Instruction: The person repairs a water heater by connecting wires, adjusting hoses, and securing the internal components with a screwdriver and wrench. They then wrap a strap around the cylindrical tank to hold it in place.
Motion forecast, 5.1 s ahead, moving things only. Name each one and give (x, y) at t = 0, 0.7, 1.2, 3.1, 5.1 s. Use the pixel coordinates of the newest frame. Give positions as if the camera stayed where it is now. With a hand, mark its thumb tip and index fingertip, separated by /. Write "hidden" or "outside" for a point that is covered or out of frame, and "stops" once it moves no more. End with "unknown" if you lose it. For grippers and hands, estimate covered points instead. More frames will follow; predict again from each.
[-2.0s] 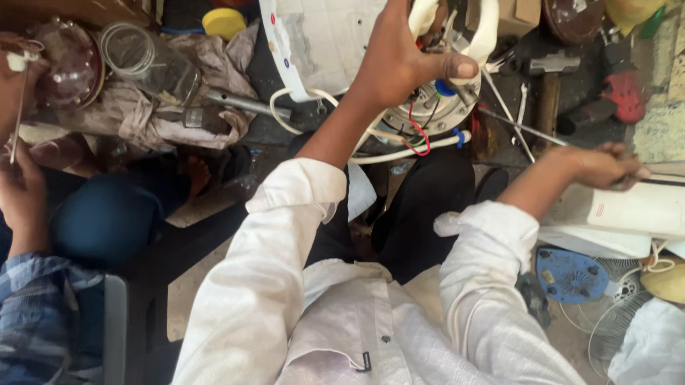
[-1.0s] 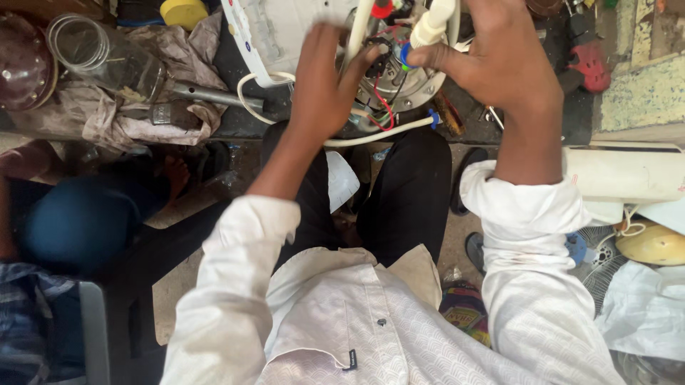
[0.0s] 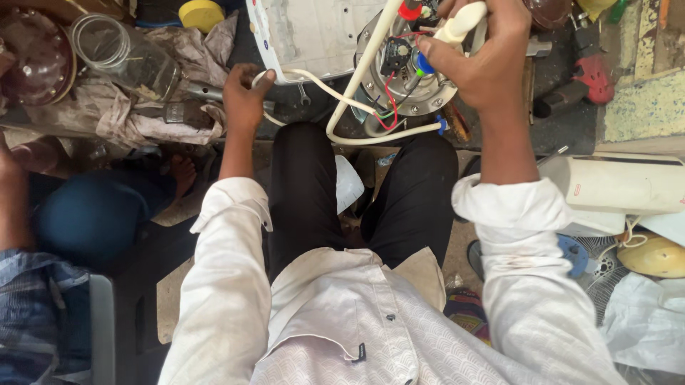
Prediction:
white hose on blue inlet fitting: (467, 19) (446, 29) (466, 21) (461, 26) (461, 13)
white hose on red outlet fitting: (332, 134) (349, 93) (370, 55) (307, 84) (358, 115)
left hand: (274, 71)/(259, 69) (386, 136)/(345, 75) (398, 109)/(356, 56) outside (449, 39)/(433, 10)
right hand: (419, 40)/(453, 24) (433, 46)/(440, 27) (408, 32)/(418, 56) (400, 41)/(417, 57) unknown

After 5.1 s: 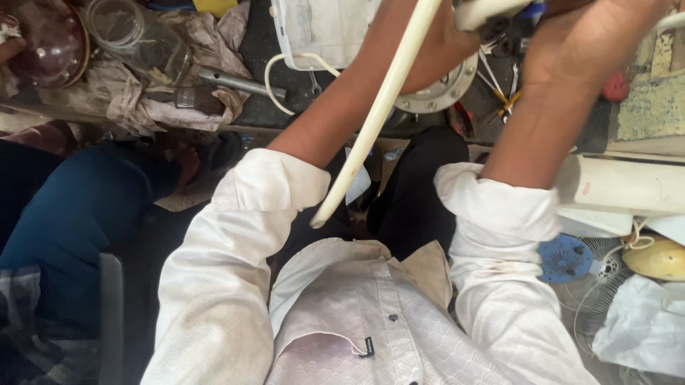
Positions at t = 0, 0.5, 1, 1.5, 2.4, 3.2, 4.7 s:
steel water heater tank with wired flange: (437, 70) (453, 20) outside (363, 20) outside outside outside
white plastic heater casing: (321, 32) (321, 32) (321, 32) (321, 32) (321, 32) (356, 12) outside
white hose on blue inlet fitting: (487, 11) outside outside outside outside outside outside
white hose on red outlet fitting: (380, 112) (358, 53) (244, 67) hidden (146, 79) outside outside
white power cord: (269, 70) (269, 70) (269, 70) (269, 70) (269, 70) (297, 7) (354, 83)
left hand: (474, 38)/(460, 7) outside outside outside outside (320, 25)/(290, 23) (355, 89)/(359, 81)

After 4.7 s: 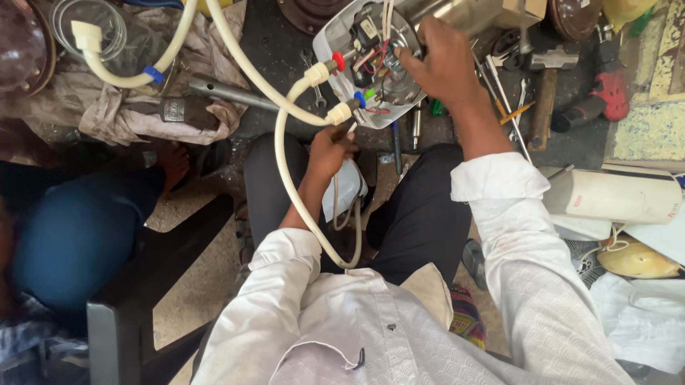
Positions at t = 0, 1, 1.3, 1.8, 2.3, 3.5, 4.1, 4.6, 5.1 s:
steel water heater tank with wired flange: (428, 21) (426, 14) (418, 19) (417, 42) (406, 69) (391, 86) (385, 94) (385, 96) (394, 95)
white plastic heater casing: (348, 48) (367, 33) (361, 40) (370, 66) (364, 86) (374, 113) (376, 112) (382, 127) (400, 148)
white power cord: (350, 130) (376, 203) stops
left hand: (350, 133)/(353, 124) (352, 73)/(307, 51) (362, 80)/(344, 73) (368, 132)/(348, 128) (367, 164)/(351, 154) (353, 163)/(356, 164) (360, 154)/(360, 164) (359, 153)/(361, 162) (348, 181)/(327, 162)
right hand: (403, 52)/(428, 45) (405, 64)/(423, 55) (405, 60)/(426, 50) (411, 108)/(429, 104) (406, 142)/(416, 132) (383, 83)/(423, 44) (380, 79)/(411, 48) unknown

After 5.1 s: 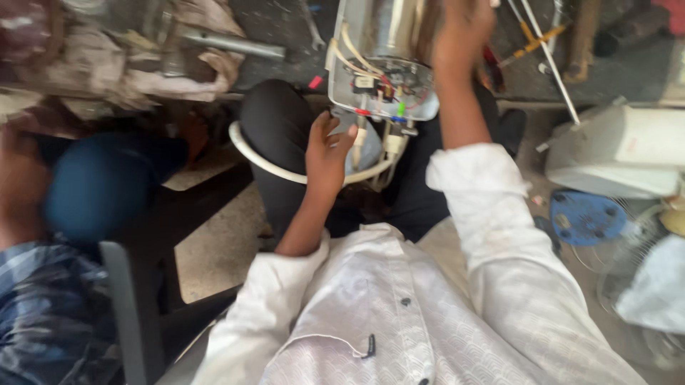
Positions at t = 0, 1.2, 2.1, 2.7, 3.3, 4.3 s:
steel water heater tank with wired flange: (398, 30) (410, 10) (403, 7) (401, 17) stops
white plastic heater casing: (348, 48) (348, 48) (375, 2) (372, 19) (383, 8) (379, 10)
left hand: (349, 127)/(328, 110) (246, 91)/(297, 64) (348, 94)/(332, 79) (351, 85)/(340, 76) (368, 99)/(354, 42) (369, 98)/(359, 55)
right hand: outside (451, 37)/(462, 32) (436, 41)/(467, 17) (414, 48)/(457, 12) (418, 47)/(455, 14) (418, 45)/(455, 12)

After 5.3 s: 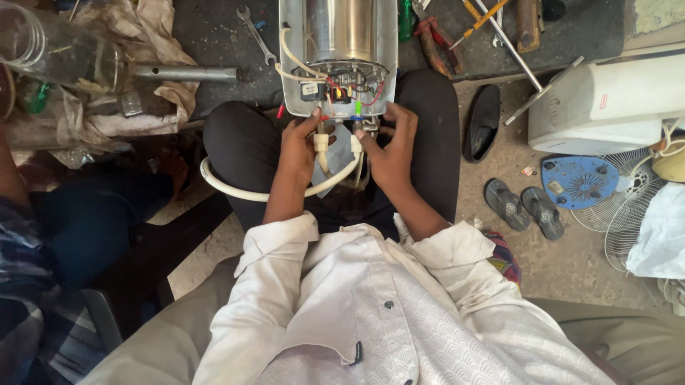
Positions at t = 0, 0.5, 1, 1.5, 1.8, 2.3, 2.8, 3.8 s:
steel water heater tank with wired flange: (340, 27) (341, 24) (340, 24) (340, 10) stops
white plastic heater casing: (292, 43) (292, 37) (294, 35) (295, 26) stops
left hand: (317, 112)/(319, 112) (320, 106)/(317, 98) (321, 122)/(314, 108) stops
right hand: (359, 133)/(384, 104) (354, 120)/(364, 112) (361, 118)/(371, 114) (347, 25)/outside (426, 15)/outside (394, 85)/(401, 70) stops

